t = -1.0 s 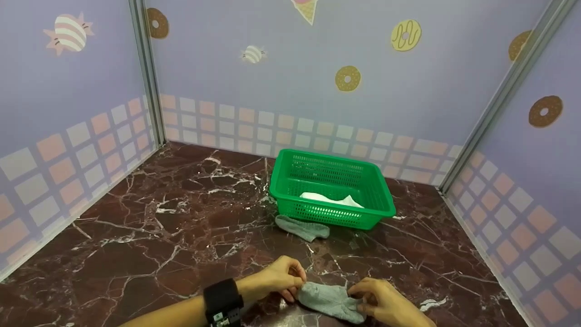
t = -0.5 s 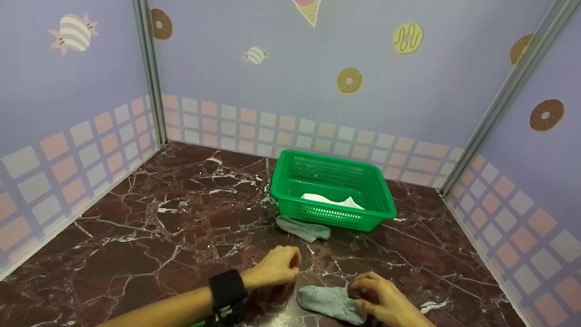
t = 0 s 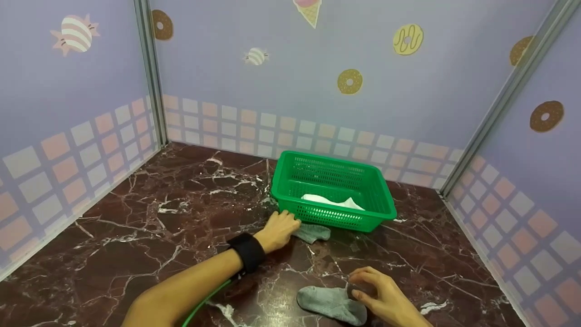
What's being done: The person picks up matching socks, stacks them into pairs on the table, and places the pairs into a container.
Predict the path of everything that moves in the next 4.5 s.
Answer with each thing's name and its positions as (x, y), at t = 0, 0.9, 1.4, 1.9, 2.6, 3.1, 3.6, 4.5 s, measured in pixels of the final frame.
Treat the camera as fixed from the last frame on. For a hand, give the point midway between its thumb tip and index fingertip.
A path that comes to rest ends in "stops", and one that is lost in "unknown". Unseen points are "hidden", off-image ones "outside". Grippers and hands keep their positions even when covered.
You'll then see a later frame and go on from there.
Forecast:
gray sock: (309, 233) (322, 251) (337, 269) (343, 275) (343, 278) (333, 291) (330, 300) (334, 304)
left hand: (287, 224) (312, 241) (325, 258) (322, 260) (313, 253) (305, 269) (302, 285) (307, 292)
right hand: (346, 283) (347, 267) (348, 267) (358, 279) (365, 283) (360, 287) (354, 299) (352, 304)

